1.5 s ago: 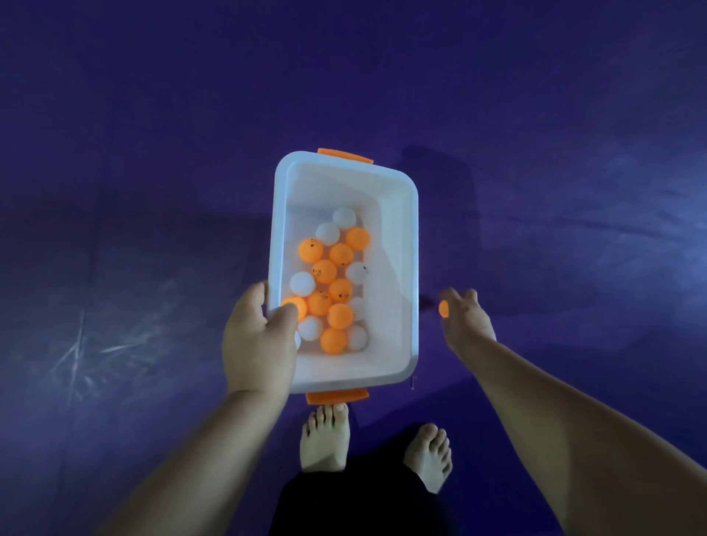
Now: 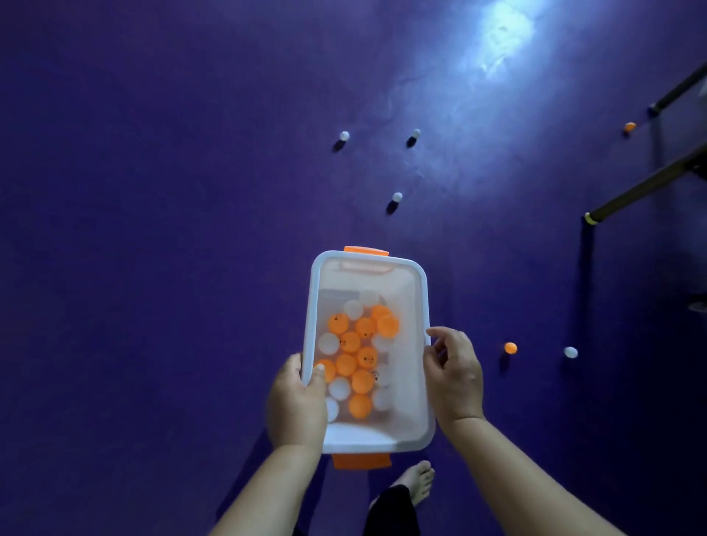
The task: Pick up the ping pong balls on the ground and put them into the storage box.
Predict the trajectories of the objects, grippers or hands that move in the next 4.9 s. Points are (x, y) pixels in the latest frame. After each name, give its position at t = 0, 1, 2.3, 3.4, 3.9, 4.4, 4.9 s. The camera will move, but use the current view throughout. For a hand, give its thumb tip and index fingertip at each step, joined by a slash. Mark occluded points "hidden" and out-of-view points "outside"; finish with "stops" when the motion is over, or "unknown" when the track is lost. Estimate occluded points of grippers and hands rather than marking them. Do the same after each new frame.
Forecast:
white storage box with orange latches: (369, 351) (547, 282) (517, 312) (515, 259) (455, 196) (405, 152) (367, 130)
orange ping pong ball: (388, 326) (547, 272) (518, 307) hidden hidden hidden hidden
orange ping pong ball: (510, 348) (510, 348) (563, 347) (525, 265) (464, 196) (414, 149) hidden
white ping pong ball: (570, 353) (570, 353) hidden (482, 278) (425, 229) (381, 192) hidden
left hand: (317, 361)/(312, 356) (521, 288)/(517, 281) (501, 321)/(502, 315) (493, 270)/(492, 268) (437, 212)/(430, 211) (393, 163)/(387, 167) (362, 141)/(357, 146)
right hand: (430, 347)/(429, 333) (604, 326)/(592, 321) (560, 347)/(559, 346) (549, 241)/(541, 242) (514, 169)/(511, 169) (466, 142)/(464, 148) (429, 138)/(426, 144)

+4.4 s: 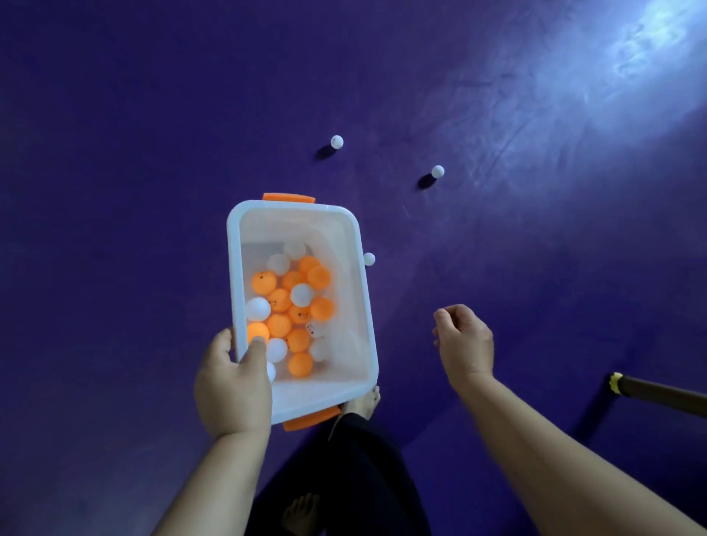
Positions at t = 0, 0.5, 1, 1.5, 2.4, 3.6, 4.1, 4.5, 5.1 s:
white storage box with orange latches: (303, 308) (282, 214) (288, 184) (276, 160) (264, 123) (363, 101) (382, 83) outside outside
white ping pong ball: (369, 260) (369, 260) (369, 260) (362, 237) hidden hidden hidden hidden hidden
white ping pong ball: (437, 171) (437, 171) (437, 171) (437, 171) (437, 171) (434, 174) (438, 117) outside hidden
left hand: (255, 337)/(248, 333) (252, 242)/(246, 243) (263, 197)/(257, 198) (253, 171)/(249, 171) (244, 137)/(242, 137) (338, 111)/(336, 111) (357, 89)/(352, 89) outside outside
right hand: (442, 310)/(432, 320) (409, 242)/(401, 249) (368, 245)/(367, 242) (354, 225)/(355, 224) (339, 153)/(329, 140) (427, 170)/(425, 157) (428, 99)/(436, 92) outside outside

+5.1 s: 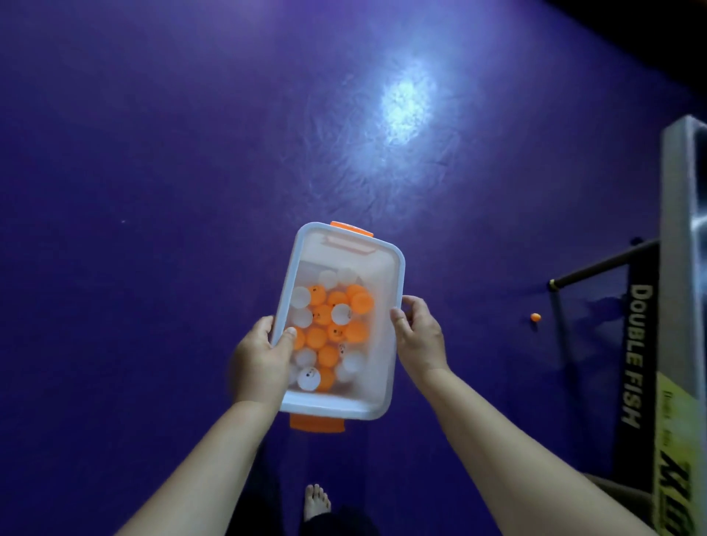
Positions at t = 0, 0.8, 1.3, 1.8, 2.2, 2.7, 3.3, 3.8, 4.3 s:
white storage box with orange latches: (339, 320) (490, 253) (570, 204) (597, 149) (627, 163) (582, 204) (517, 249) (506, 256) (515, 224)
orange ping pong ball: (536, 317) (536, 317) (536, 317) (536, 317) (536, 317) (536, 317) (536, 317) (524, 316) (521, 233)
left hand: (289, 324)/(287, 321) (453, 229)/(454, 231) (534, 181)/(538, 182) (573, 125)/(576, 126) (605, 142)/(612, 142) (562, 196)/(563, 197) (502, 246)/(503, 245) (493, 253)/(494, 253) (501, 223)/(503, 222)
right hand: (394, 305)/(396, 298) (522, 296)/(527, 290) (601, 238)/(605, 236) (618, 180)/(622, 182) (647, 191)/(650, 191) (595, 242)/(591, 247) (534, 296)/(537, 298) (524, 313)/(525, 311) (529, 224)/(524, 233)

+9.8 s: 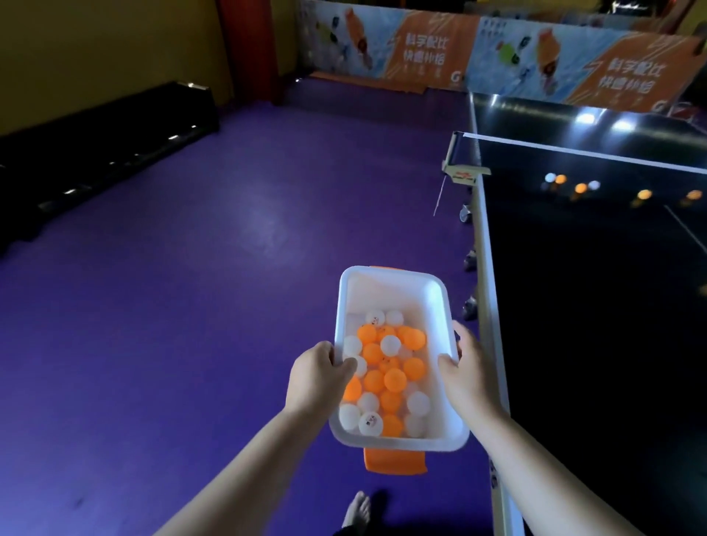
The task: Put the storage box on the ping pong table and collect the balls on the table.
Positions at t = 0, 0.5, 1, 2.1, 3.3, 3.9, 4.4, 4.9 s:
white storage box with orange latches: (397, 358) (393, 247) (418, 198) (566, 193) (592, 206) stops
orange ping pong ball: outside outside outside outside outside (700, 283) (645, 202) hidden
left hand: (348, 357)/(330, 370) (359, 237)/(348, 239) (395, 182)/(385, 184) (554, 171)/(545, 174) (649, 189)/(663, 188) (658, 198)/(667, 201) (636, 181)/(644, 184) (586, 157)/(591, 159)
right hand: (445, 353)/(452, 318) (429, 240)/(434, 220) (442, 195)/(452, 181) (590, 190)/(609, 189) (693, 234)/(698, 238) (684, 269)/(699, 263) (647, 173)/(658, 185) (606, 155)/(606, 153)

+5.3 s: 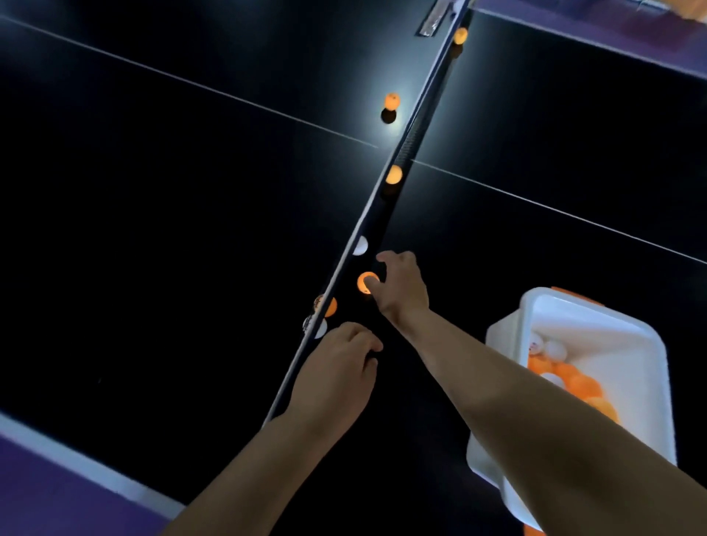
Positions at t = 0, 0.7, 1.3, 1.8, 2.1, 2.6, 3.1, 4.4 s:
orange ping pong ball: (368, 283) (462, 309) (601, 348) hidden hidden hidden hidden hidden
white ping pong ball: (359, 245) (358, 245) (583, 318) hidden hidden hidden hidden hidden
orange ping pong ball: (326, 305) (326, 305) (326, 305) (326, 305) (326, 305) (340, 306) (406, 310) hidden
white ping pong ball: (315, 326) (315, 326) (315, 326) (315, 326) (315, 326) (326, 326) (369, 331) hidden
left hand: (375, 347)/(383, 332) (366, 345)/(373, 331) (425, 366)/(431, 353) (366, 367)/(359, 330) (360, 373)/(339, 323) (352, 364)/(342, 322) (393, 366)/(390, 342) (529, 263)/(533, 234)
right hand: (367, 275)/(379, 254) (347, 255)/(360, 233) (562, 328)/(585, 307) (397, 302)/(392, 286) (334, 309)/(335, 282) (343, 321)/(330, 297) (411, 321)/(397, 297) (652, 330)/(623, 299)

